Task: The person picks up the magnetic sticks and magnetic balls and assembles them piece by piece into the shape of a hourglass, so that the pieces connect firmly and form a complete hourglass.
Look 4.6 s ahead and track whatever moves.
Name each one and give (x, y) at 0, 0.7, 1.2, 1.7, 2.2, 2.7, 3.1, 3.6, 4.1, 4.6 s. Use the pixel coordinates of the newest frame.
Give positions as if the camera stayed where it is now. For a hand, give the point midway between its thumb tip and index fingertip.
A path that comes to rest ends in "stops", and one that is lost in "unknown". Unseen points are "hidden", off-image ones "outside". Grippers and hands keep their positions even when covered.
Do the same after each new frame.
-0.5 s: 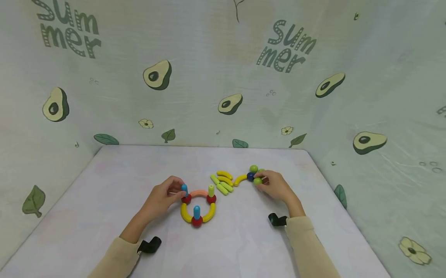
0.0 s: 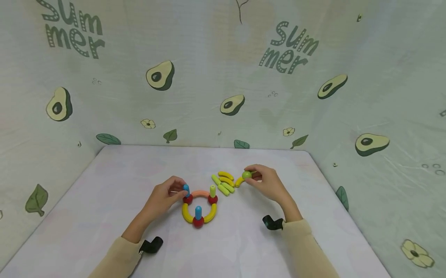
magnetic ring assembly with red balls and short sticks: (199, 206) (200, 207) (199, 207) (199, 208) (203, 207) (208, 207) stops
green magnetic ball: (247, 176) (215, 181) (211, 183) (209, 182) (208, 182) (211, 181) (210, 182) (209, 183) stops
left hand: (186, 192) (185, 191) (186, 191) (189, 192) (197, 193) (203, 192) (203, 192) (202, 192) (202, 191) (202, 188)
right hand: (246, 178) (214, 184) (210, 185) stops

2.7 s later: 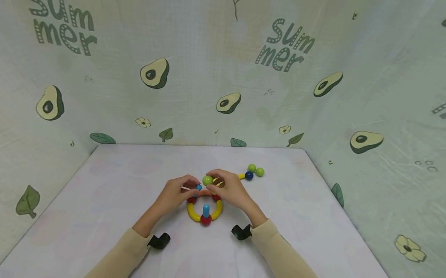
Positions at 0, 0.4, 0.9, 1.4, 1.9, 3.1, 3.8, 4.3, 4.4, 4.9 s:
magnetic ring assembly with red balls and short sticks: (205, 206) (205, 206) (205, 206) (205, 206) (204, 206) (196, 201) stops
green magnetic ball: (208, 181) (207, 181) (205, 183) (205, 183) (203, 182) (196, 177) (195, 180) (194, 182) stops
left hand: (199, 191) (199, 192) (199, 191) (199, 191) (198, 187) (191, 181) (191, 183) stops
right hand: (206, 183) (205, 184) (205, 185) (205, 185) (205, 184) (196, 204) (197, 199) stops

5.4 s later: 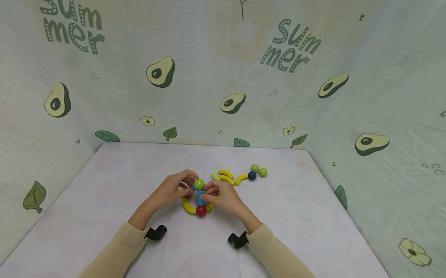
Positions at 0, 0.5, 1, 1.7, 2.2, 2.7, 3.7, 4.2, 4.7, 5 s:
light green straight magnetic stick: hidden hidden hidden (221, 186) (221, 191) (221, 194) (218, 185) (215, 178) (210, 177) (207, 176)
right hand: (202, 197) (202, 197) (210, 191) (221, 190) (220, 193) (220, 195) (217, 188) (214, 180) (211, 177) (208, 176)

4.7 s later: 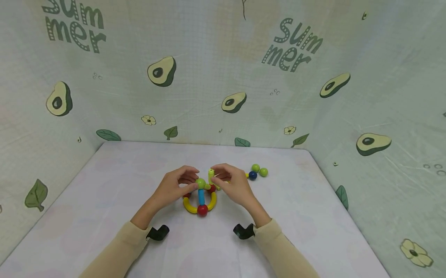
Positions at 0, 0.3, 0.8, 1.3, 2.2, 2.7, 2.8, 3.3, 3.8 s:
light green straight magnetic stick: (211, 176) (208, 175) (204, 174) stops
right hand: (211, 176) (209, 175) (206, 174) (204, 174) (204, 175) (212, 174) (217, 173) (242, 170) (247, 174)

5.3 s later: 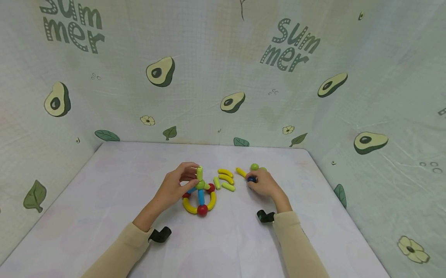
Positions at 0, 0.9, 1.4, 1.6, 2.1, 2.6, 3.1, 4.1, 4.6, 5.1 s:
dark blue magnetic ball: (252, 180) (250, 180) (240, 171) (235, 169) (225, 166) (214, 164) (209, 162) (203, 165) stops
right hand: (248, 183) (247, 183) (238, 172) (234, 171) (225, 169) (214, 167) (211, 165) (205, 168) stops

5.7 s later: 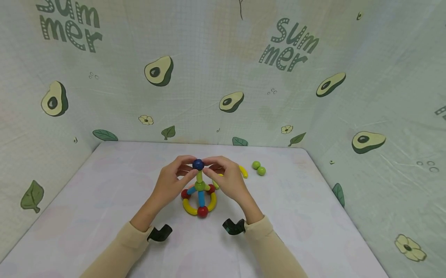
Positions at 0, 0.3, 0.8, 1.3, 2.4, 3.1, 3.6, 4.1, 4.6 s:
dark blue magnetic ball: (198, 164) (194, 165) (186, 166) (184, 167) hidden (184, 167) stops
light green straight magnetic stick: (227, 186) (227, 186) (227, 186) (227, 186) (225, 186) (225, 188) (221, 182) (215, 177) (206, 171)
left hand: (196, 167) (194, 167) (185, 168) (184, 169) unknown
right hand: (203, 168) (202, 169) (215, 166) (220, 177) (224, 189) (224, 191) (223, 185) (214, 178) (205, 173)

